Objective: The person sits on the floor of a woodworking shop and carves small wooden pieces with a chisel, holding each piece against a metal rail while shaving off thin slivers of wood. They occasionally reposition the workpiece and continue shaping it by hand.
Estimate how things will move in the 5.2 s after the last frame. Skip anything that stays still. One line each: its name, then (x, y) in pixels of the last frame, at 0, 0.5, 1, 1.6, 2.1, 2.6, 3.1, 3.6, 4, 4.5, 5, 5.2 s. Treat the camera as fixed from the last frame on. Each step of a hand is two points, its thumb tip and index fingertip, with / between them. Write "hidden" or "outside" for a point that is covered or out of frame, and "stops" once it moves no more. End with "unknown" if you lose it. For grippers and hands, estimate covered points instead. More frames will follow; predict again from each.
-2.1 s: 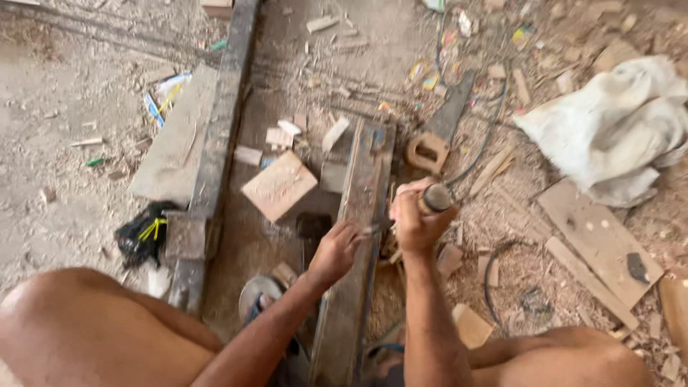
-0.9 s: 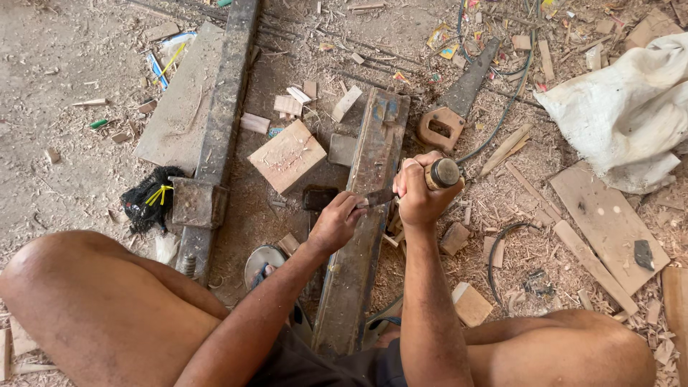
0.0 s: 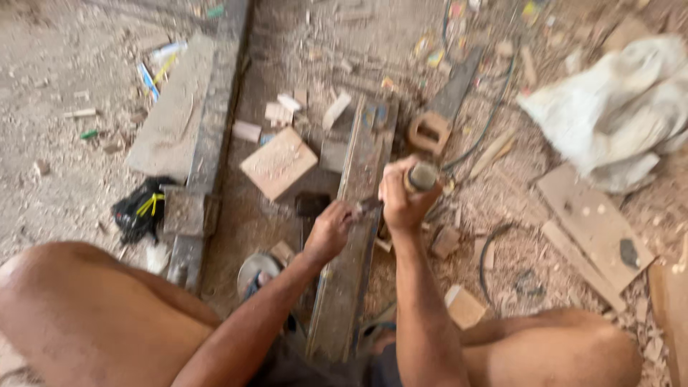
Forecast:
chisel with wooden handle: (398, 190) (421, 195) (389, 196) (424, 191) (411, 191) (405, 190) (365, 166) (400, 181) (392, 164) (398, 187) (399, 187) (409, 195)
right hand: (400, 167)/(394, 180) (404, 166)/(396, 179) (383, 174)/(379, 184) (422, 170)/(421, 180) (408, 171)/(402, 179) (403, 169)/(398, 177) (350, 146)/(350, 157) (397, 155)/(393, 162) (380, 139)/(377, 149) (394, 163)/(387, 171) (396, 164)/(390, 178) (398, 165)/(393, 180)

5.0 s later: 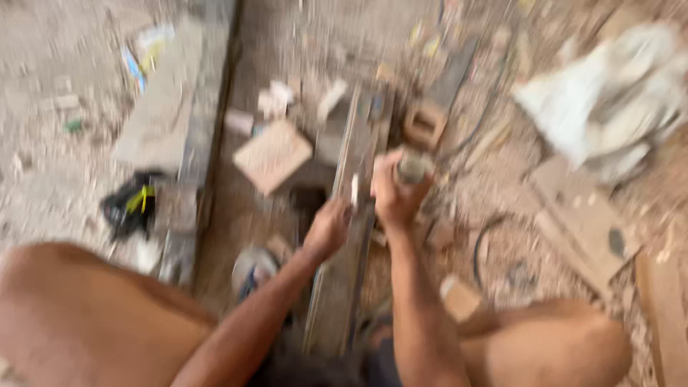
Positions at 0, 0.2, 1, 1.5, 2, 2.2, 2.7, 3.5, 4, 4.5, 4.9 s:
chisel with wooden handle: (396, 180) (405, 187) (405, 189) (399, 187) (392, 187) (429, 187) (394, 188) (402, 200) (405, 199) stops
small pale wood piece: (350, 206) (355, 207) (358, 204) (358, 204) (347, 207) (333, 201) (312, 207) (265, 117) (272, 100) (285, 94) (285, 94)
small flat wood piece: (271, 104) (271, 104) (271, 104) (271, 104) (271, 104) (271, 104) (271, 104) (271, 104) (271, 104) (299, 108) (309, 119)
left hand: (349, 213)/(353, 207) (351, 217)/(357, 213) (354, 213)/(357, 207) (353, 213)/(354, 211) (349, 211)/(348, 205) (341, 199)/(336, 194) (312, 191)/(307, 190) (267, 115)/(248, 110) (281, 107)/(266, 99) (296, 124)/(288, 116) (300, 132)/(298, 119)
right hand: (393, 156)/(386, 170) (395, 158)/(390, 173) (392, 163)/(384, 173) (386, 172)/(384, 175) (391, 167)/(386, 182) (441, 166)/(438, 180) (400, 167)/(399, 178) (400, 182)/(395, 187) (407, 182)/(402, 189) (408, 189)/(403, 192) (406, 190)/(400, 194)

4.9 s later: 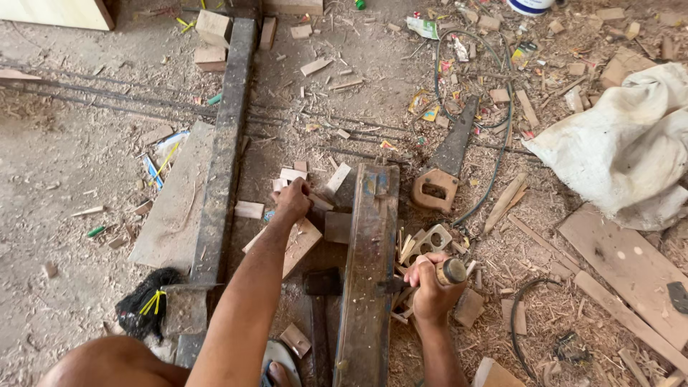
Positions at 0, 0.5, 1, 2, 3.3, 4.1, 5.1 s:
chisel with wooden handle: (428, 277) (416, 265) (417, 265) (428, 273) (310, 294) (391, 269) (410, 277)
small flat wood piece: (316, 201) (311, 213) (277, 235) (365, 296) hidden (364, 301) (369, 301)
left hand: (312, 201)/(309, 189) (295, 211)/(303, 207) (274, 224)/(270, 213) (366, 280)/(366, 274) (345, 274)/(345, 268) (368, 278)/(366, 274) (365, 280)/(373, 283)
right hand: (425, 261)/(419, 266) (414, 245)/(411, 251) (418, 244)/(414, 252) (425, 251)/(419, 258) (273, 294)/(283, 294) (376, 250)/(376, 260) (404, 254)/(404, 263)

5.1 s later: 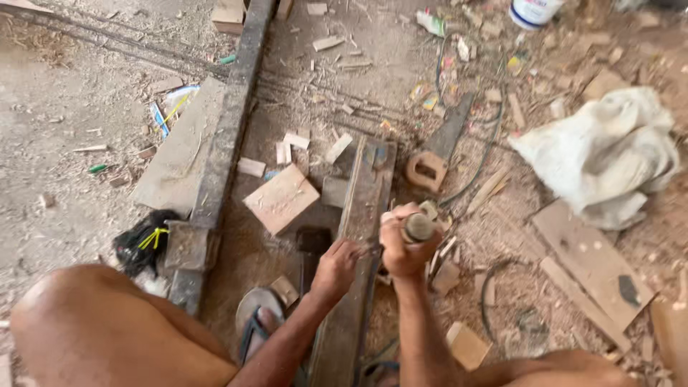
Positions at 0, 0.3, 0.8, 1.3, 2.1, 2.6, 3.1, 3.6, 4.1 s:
chisel with wooden handle: (398, 235) (388, 232) (422, 231) (400, 234) (392, 231) (402, 235) (398, 235) (401, 231) (420, 232)
right hand: (395, 215)/(394, 223) (386, 198)/(384, 208) (425, 211)/(420, 221) (396, 214)/(389, 222) (384, 211)/(381, 222) (387, 213)/(387, 219) (393, 216)/(393, 222) (398, 212)/(395, 225) (422, 212)/(417, 223)

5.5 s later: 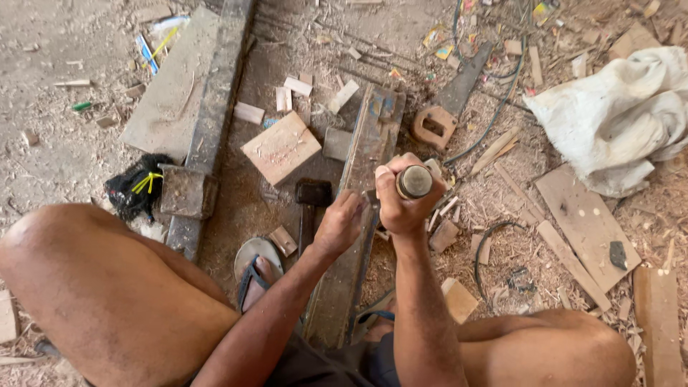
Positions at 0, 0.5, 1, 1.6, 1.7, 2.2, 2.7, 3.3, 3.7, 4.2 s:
chisel with wooden handle: (396, 190) (398, 189) (385, 189) (419, 187) (420, 187) (408, 189) (401, 187) (398, 191) (391, 186) (390, 188)
right hand: (380, 169)/(379, 183) (391, 167)/(389, 175) (384, 168)/(384, 179) (421, 166)/(416, 176) (421, 166)/(415, 178) (405, 168)/(401, 178) (397, 168)/(391, 178) (388, 168)/(387, 172) stops

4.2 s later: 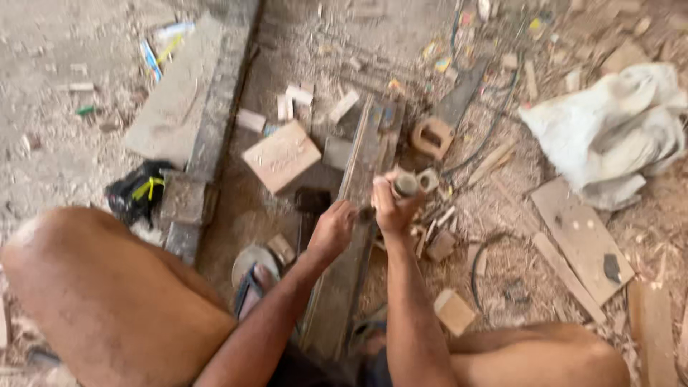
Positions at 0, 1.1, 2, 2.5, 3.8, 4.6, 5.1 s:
chisel with wooden handle: (388, 197) (421, 215) (436, 208) (410, 205) (391, 194) (401, 188) (396, 196)
small flat wood piece: (354, 213) (273, 126) hidden hidden hidden hidden hidden
small pinkish wood piece: (285, 106) (285, 106) (360, 219) (354, 213) (355, 216) (362, 209) (361, 207)
left hand: (351, 216)/(352, 213) (281, 119)/(276, 118) (351, 222)/(351, 218) (346, 215)/(346, 218) (352, 213)/(346, 207) (354, 209)/(352, 204) (353, 210)/(358, 209)
right hand: (386, 179)/(382, 185) (418, 199)/(414, 209) (438, 191)/(434, 197) (414, 184)/(408, 190) (389, 170)/(385, 179) (390, 167)/(384, 176) (394, 174)/(389, 182)

